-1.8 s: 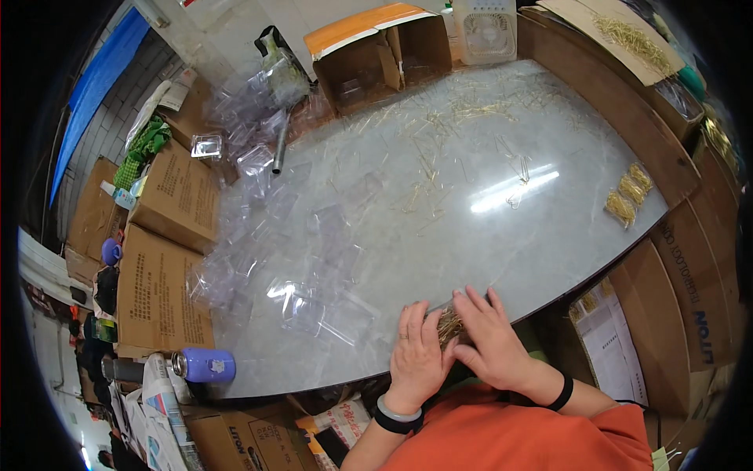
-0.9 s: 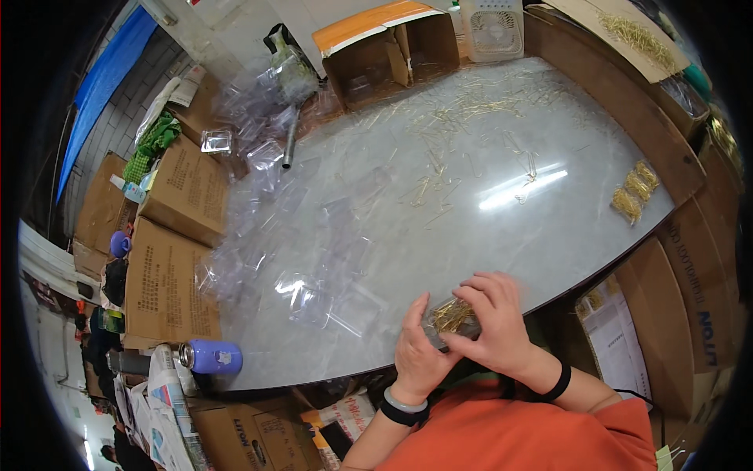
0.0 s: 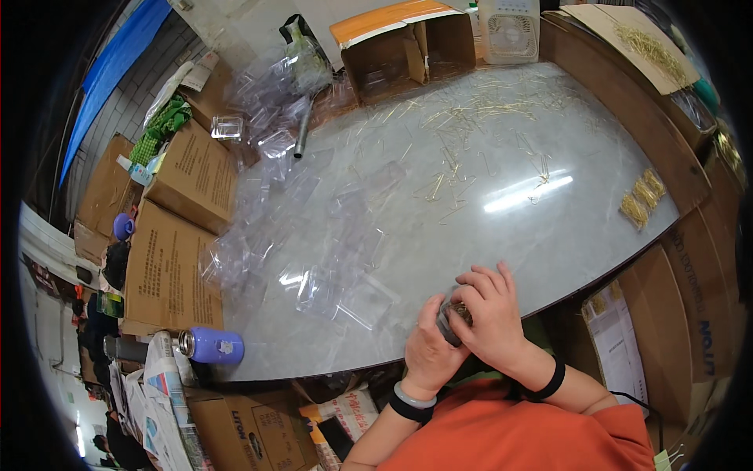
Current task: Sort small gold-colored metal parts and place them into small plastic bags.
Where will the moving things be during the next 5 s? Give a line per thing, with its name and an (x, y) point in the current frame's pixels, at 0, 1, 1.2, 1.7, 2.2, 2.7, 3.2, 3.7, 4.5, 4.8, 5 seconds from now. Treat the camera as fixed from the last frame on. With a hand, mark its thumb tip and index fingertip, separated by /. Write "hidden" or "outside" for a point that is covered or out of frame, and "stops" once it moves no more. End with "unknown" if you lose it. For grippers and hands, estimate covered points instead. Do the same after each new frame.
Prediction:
small clear plastic pack of gold pins: (455, 317) (462, 309) (461, 309) (469, 308) (465, 311) (470, 309) (466, 305) (433, 305) (422, 271) stops
small bunch of gold pins: hidden hidden hidden hidden hidden hidden hidden (504, 232) (494, 270) (508, 271) (507, 269)
left hand: (473, 330)/(437, 297) (467, 342)/(432, 282) (463, 324)/(449, 284) (452, 325)/(455, 295) (456, 326)/(456, 295) (476, 328)/(464, 295) (475, 332)/(462, 297) (439, 323)/(429, 288) (472, 331)/(466, 316) (478, 310)/(466, 291) (490, 312)/(471, 281)
right hand: (450, 314)/(458, 300) (465, 329)/(461, 293) (468, 333)/(467, 283) (485, 315)/(483, 284) (478, 323)/(473, 299) (517, 169)/(536, 143) (433, 208)/(421, 180) (502, 256)/(498, 216) (498, 285)/(489, 266) (514, 290)/(523, 248) (517, 294)/(518, 251)

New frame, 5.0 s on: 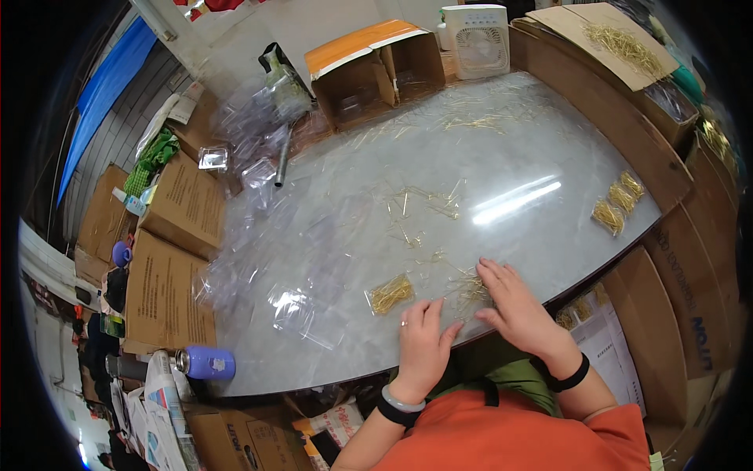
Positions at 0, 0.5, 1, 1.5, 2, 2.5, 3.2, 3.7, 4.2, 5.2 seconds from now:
small bunch of gold pins: (473, 286) (463, 291) (452, 306) (457, 301) (452, 305) (460, 305) (458, 306) (450, 310) (454, 305) (436, 310)
left hand: (460, 327)/(439, 299) (471, 332)/(447, 282) (457, 326)/(444, 299) (462, 322)/(442, 291) (459, 323)/(419, 282) (465, 331)/(447, 289) (461, 331)/(446, 290) (454, 331)/(442, 293) (451, 327)/(443, 289) (422, 344)/(425, 289)
right hand: (484, 310)/(483, 268) (482, 307)/(472, 279) (447, 271)/(430, 256) (467, 267)/(464, 253) (471, 290)/(443, 281) (479, 314)/(468, 288) (482, 321)/(477, 304) (467, 316)/(462, 293) (481, 310)/(464, 280) (455, 322)/(450, 297)

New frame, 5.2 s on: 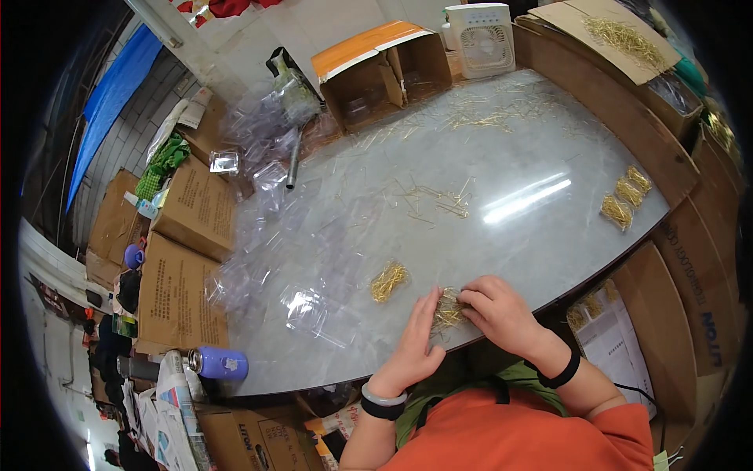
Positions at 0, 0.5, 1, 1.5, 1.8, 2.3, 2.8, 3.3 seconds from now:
small bunch of gold pins: (447, 309) (453, 313) (450, 306) (457, 305) (459, 303) (471, 298) stops
left hand: (434, 343)/(435, 287) (440, 332)/(431, 292) (444, 328)/(436, 301) (456, 331)/(444, 291) (447, 326)/(439, 300) (470, 324)/(453, 278) (463, 324)/(456, 290) (451, 323)/(457, 291)
right hand: (466, 320)/(461, 295) (464, 332)/(456, 300) (467, 321)/(458, 294) (471, 313)/(458, 288) (475, 320)/(461, 286) (490, 316)/(474, 265) (489, 320)/(481, 265) (479, 321)/(467, 275)

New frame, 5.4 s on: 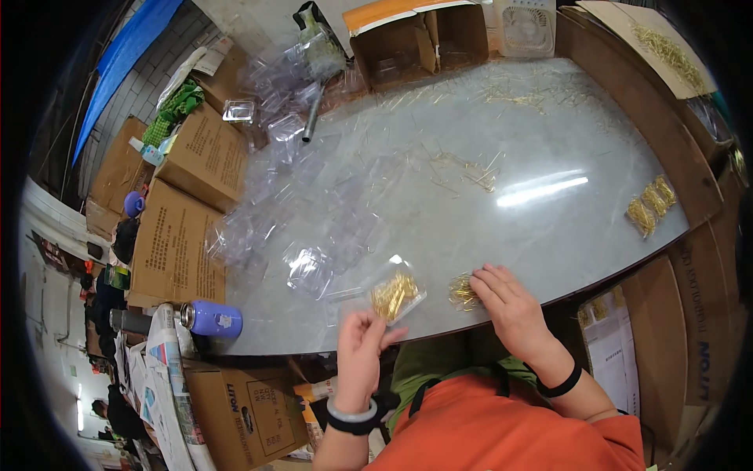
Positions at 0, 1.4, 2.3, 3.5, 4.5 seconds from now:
small clear plastic pack of gold pins: (395, 294) (442, 294) (444, 297) (447, 295) (444, 301)
left hand: (382, 320)/(382, 321) (433, 311)/(416, 306) (451, 314)/(433, 276) (455, 313)/(437, 276) (455, 313)/(437, 282)
right hand: (491, 301)/(476, 279) (459, 295)/(451, 280) (465, 311)/(453, 280) (439, 332)/(462, 276) (450, 303)/(451, 267)

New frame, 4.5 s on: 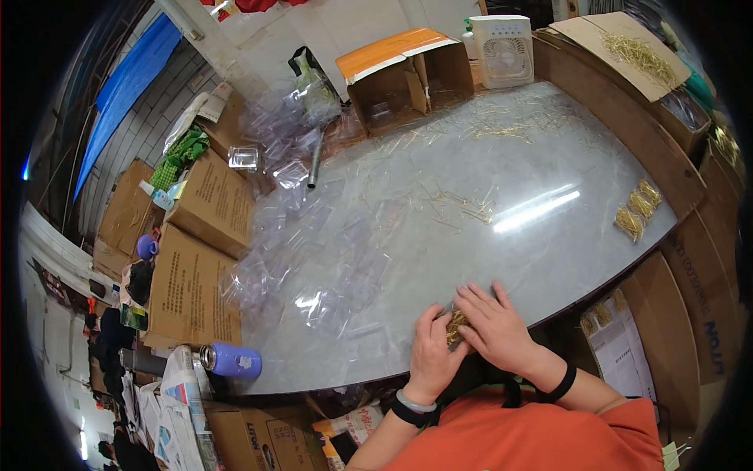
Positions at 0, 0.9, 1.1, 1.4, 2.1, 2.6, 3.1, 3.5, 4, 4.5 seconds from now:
small clear plastic pack of gold pins: (456, 326) (464, 317) (471, 312) (467, 308) (483, 302) (476, 307) (507, 284) (609, 239) (617, 215) (617, 215)
left hand: (467, 336)/(448, 310) (442, 342)/(415, 294) (450, 334)/(430, 297) (469, 327)/(450, 293) (476, 326)/(471, 294) (474, 327)/(464, 291) (453, 328)/(423, 290) (458, 330)/(433, 289) (459, 329)/(445, 296) (460, 340)/(438, 312)
right hand: (462, 328)/(460, 294) (465, 330)/(465, 294) (471, 328)/(472, 292) (477, 332)/(477, 283) (492, 326)/(493, 300) (479, 322)/(477, 291) (511, 305)/(520, 272) (601, 253)/(618, 235) (575, 244)/(592, 210) (463, 146)/(471, 124)

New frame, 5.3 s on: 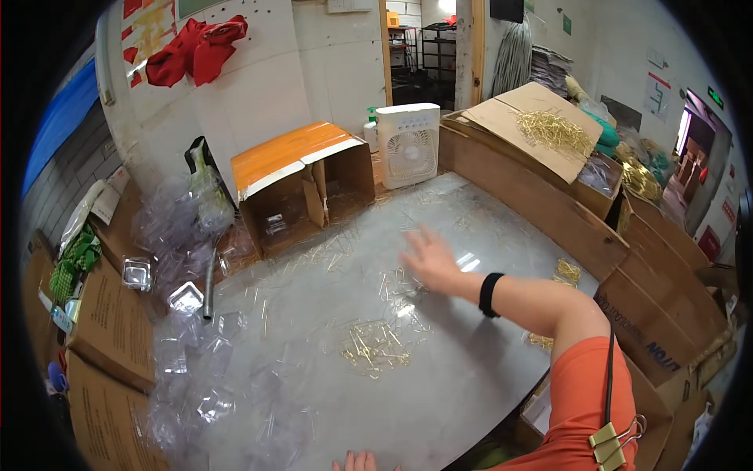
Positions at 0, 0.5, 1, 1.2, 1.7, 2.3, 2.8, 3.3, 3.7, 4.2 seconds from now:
large loose pile of gold pins: (376, 345) (376, 345) (376, 345) (369, 336) (386, 347) (386, 347) (367, 346) (372, 391) stops
right hand: (402, 260)/(409, 234) (455, 215)/(471, 203) (414, 254)/(415, 233) (395, 320)/(387, 292) (396, 217)/(404, 202) (437, 264)/(428, 248) (389, 368)/(388, 325) (420, 437)/(400, 403) (407, 447)/(395, 416) (410, 419)/(399, 404)

